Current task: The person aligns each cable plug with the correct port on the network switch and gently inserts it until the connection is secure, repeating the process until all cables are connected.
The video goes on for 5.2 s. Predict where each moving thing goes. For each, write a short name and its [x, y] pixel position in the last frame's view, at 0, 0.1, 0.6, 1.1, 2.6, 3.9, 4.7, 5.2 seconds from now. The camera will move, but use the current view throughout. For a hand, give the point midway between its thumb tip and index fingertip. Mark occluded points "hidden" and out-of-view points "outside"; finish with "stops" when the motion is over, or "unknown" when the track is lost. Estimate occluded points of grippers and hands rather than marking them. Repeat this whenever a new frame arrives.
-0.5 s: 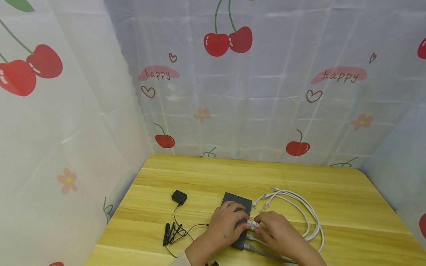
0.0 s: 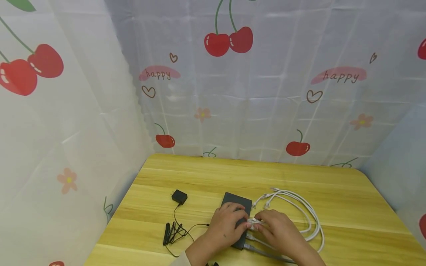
left hand: [252, 223] [252, 223] [252, 223] [253, 233] [251, 230] unknown
right hand: [255, 225] [255, 225] [256, 224] [260, 221] [263, 219] stops

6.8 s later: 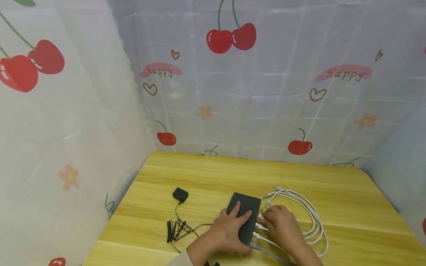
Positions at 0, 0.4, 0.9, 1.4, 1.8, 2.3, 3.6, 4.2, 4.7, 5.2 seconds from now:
right hand: [263, 220] [263, 221] [267, 222] [274, 221] [275, 227] [276, 226] [267, 223] [259, 227] [254, 225] [255, 226]

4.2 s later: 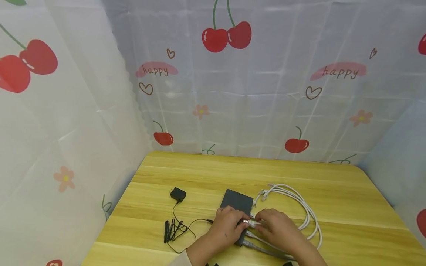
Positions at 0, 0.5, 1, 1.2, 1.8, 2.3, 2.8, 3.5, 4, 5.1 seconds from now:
dark gray network switch: [235, 216] [235, 216] [235, 216] [234, 215] [235, 215] [235, 215] [237, 215] [241, 216] [243, 217] [245, 219]
right hand: [256, 225] [251, 224] [252, 224] [253, 223] [257, 218] [261, 212] [265, 211] [270, 212] [269, 214] [267, 214]

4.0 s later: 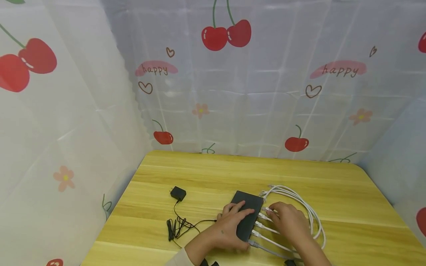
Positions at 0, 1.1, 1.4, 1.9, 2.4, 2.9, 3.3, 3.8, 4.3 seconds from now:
dark gray network switch: [243, 216] [245, 218] [245, 218] [244, 219] [241, 216] [239, 214] [235, 213] [233, 213] [231, 213]
left hand: [256, 228] [256, 229] [256, 230] [258, 231] [255, 227] [252, 223] [249, 221] [246, 222] [246, 223]

